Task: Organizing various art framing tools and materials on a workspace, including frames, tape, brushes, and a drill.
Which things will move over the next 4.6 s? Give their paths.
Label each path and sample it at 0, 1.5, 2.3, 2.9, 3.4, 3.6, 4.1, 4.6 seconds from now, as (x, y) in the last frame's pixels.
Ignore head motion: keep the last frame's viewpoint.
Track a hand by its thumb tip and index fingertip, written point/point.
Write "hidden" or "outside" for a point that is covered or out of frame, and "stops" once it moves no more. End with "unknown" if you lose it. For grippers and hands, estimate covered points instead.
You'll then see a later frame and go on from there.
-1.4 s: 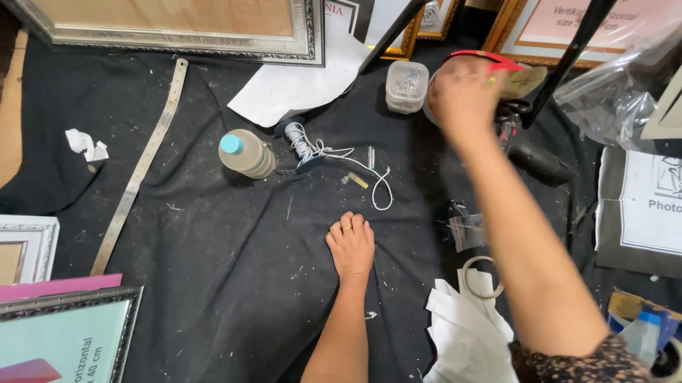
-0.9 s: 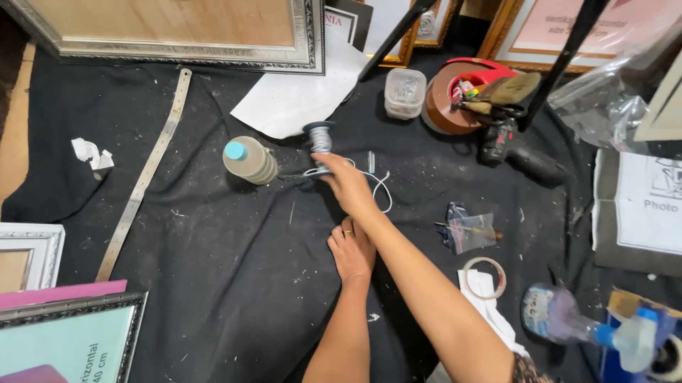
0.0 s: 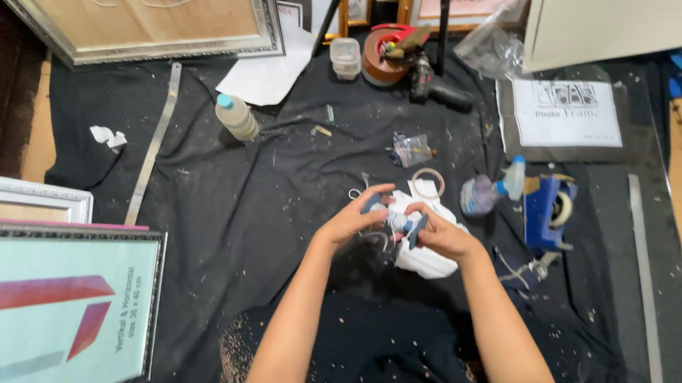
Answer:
blue spool of white cord: (395, 219) (365, 276) (346, 250) (364, 265) (379, 249) (371, 232) (367, 200) (329, 89)
left hand: (390, 213)/(392, 186) (335, 258)/(350, 253) (341, 251)/(323, 244) (358, 262)/(350, 243) (370, 243)/(366, 239) (369, 232)/(354, 231) (374, 212)/(356, 208) (338, 186)/(320, 178)
right hand: (415, 233)/(404, 206) (387, 233)/(385, 229) (375, 268)/(373, 267) (384, 273)/(389, 273) (394, 248)/(395, 247) (389, 243)/(387, 230) (389, 179)/(384, 193) (337, 79)/(359, 62)

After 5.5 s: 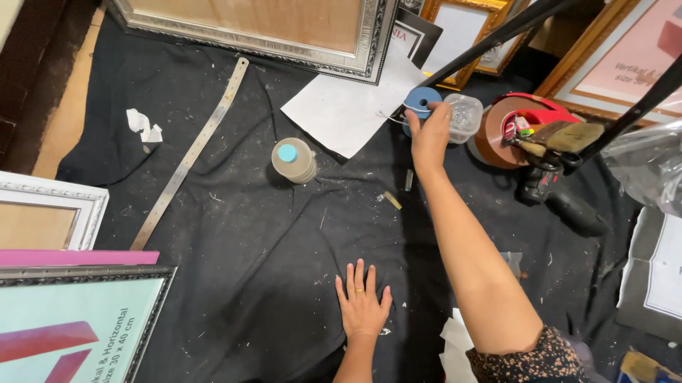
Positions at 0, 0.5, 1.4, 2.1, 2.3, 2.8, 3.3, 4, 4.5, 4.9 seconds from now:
blue spool of white cord: (421, 109) (424, 115) (424, 115) (424, 115) (418, 114) (442, 154) (451, 157) stops
plastic bottle with light blue cap: (293, 161) (293, 161) (482, 141) (378, 135) (378, 135) (378, 135) (380, 131) (429, 108) stops
right hand: (408, 112)/(431, 105) (289, 195)/(307, 136) (469, 154)/(532, 133) (415, 132)/(431, 88) (417, 124)/(419, 93) (440, 162)/(443, 130) (377, 145)/(389, 102) (409, 177)/(406, 168) (377, 254)/(369, 242) (538, 189)/(530, 171)

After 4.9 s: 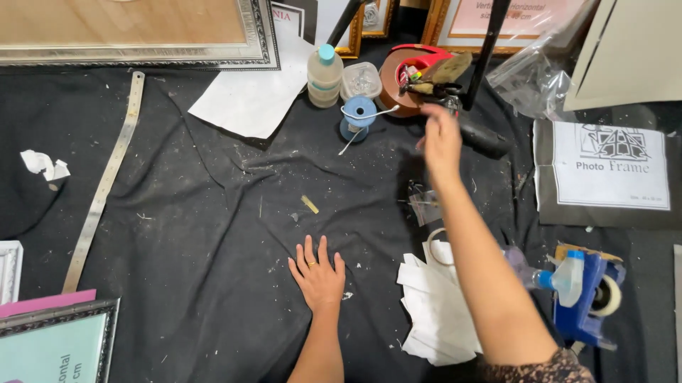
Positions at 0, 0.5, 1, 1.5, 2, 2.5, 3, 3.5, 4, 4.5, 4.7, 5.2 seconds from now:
small clear pen cap: hidden hidden hidden hidden (409, 326) (419, 372) hidden hidden hidden hidden hidden hidden
gray pen with blue end: hidden hidden hidden (413, 173) (365, 321) (363, 369) (374, 381) (409, 278) (459, 80) hidden hidden hidden
left hand: (336, 254)/(322, 238) (337, 254)/(322, 236) (338, 254)/(322, 236) (338, 249)/(321, 234) (361, 321)/(369, 311) (353, 364)/(362, 352) (372, 380)/(382, 374) (377, 271)/(359, 254) (357, 260)/(338, 237) (358, 257)/(340, 234) (359, 258)/(341, 236) (358, 258)/(347, 238)
right hand: (433, 122)/(423, 108) (421, 88)/(429, 73) (435, 70)/(441, 69) (448, 190)/(446, 187) (421, 329)/(409, 322) outside/(415, 364) outside/(406, 382) (426, 287)/(429, 281) (467, 85)/(474, 81) (420, 75)/(440, 54) (455, 117)/(471, 97) (465, 243)/(462, 237)

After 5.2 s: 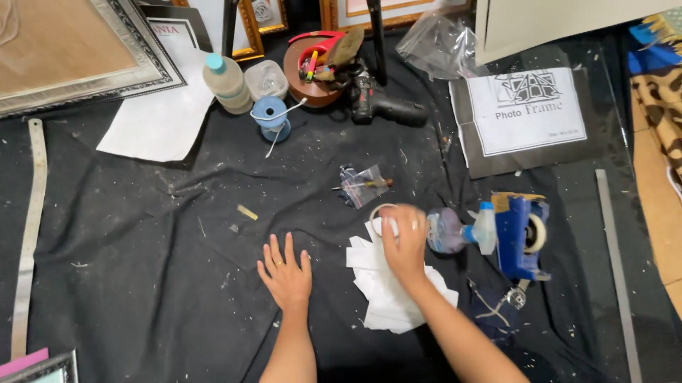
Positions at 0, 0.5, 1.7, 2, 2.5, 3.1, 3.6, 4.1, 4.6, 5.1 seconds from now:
crumpled white tissues: (389, 282) (389, 282) (414, 310) (344, 302) (247, 326) (212, 337) stops
thin tape roll: (385, 220) (385, 220) (443, 308) (463, 300) stops
red utility knife: hidden hidden (385, 326) (385, 326) (381, 307) (396, 373) (371, 332) (328, 283) (298, 278) (303, 232)
small clear zip bag: (364, 186) (364, 186) (364, 186) (364, 186) (364, 186) (364, 186) (364, 186) (367, 203) (333, 267) (333, 267)
small amber-handled screwdriver: (368, 184) (368, 184) (368, 184) (368, 184) (368, 184) (368, 184) (368, 184) (368, 184) (364, 183) (344, 70)
left hand: (303, 252)/(289, 236) (314, 259)/(311, 258) (397, 317)/(416, 299) (304, 319)/(309, 301) (213, 365)/(194, 352) (367, 304)/(374, 293) (363, 282)/(365, 275) (335, 260)/(330, 257) (292, 255)/(309, 258) (310, 215)/(321, 225)
right hand: (382, 219)/(379, 214) (414, 251)/(408, 243) (432, 314)/(433, 304) (443, 310)/(451, 298) (370, 288)/(387, 275) (391, 295)/(384, 314) (361, 286)/(367, 282) (358, 218)/(353, 208) (378, 193)/(384, 183) (365, 73)/(364, 66)

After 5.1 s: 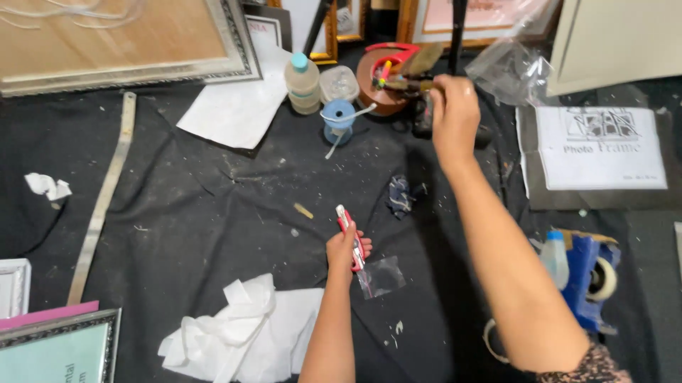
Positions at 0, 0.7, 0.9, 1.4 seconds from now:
red utility knife: (351, 237) (343, 237) (336, 226) (379, 104)
left hand: (350, 223)/(359, 235) (332, 224)/(356, 234) (330, 222)/(345, 232) (320, 217)/(355, 224)
right hand: (431, 88)/(432, 82) (360, 155)/(372, 162) (338, 243)/(344, 226) (389, 123)/(392, 107)

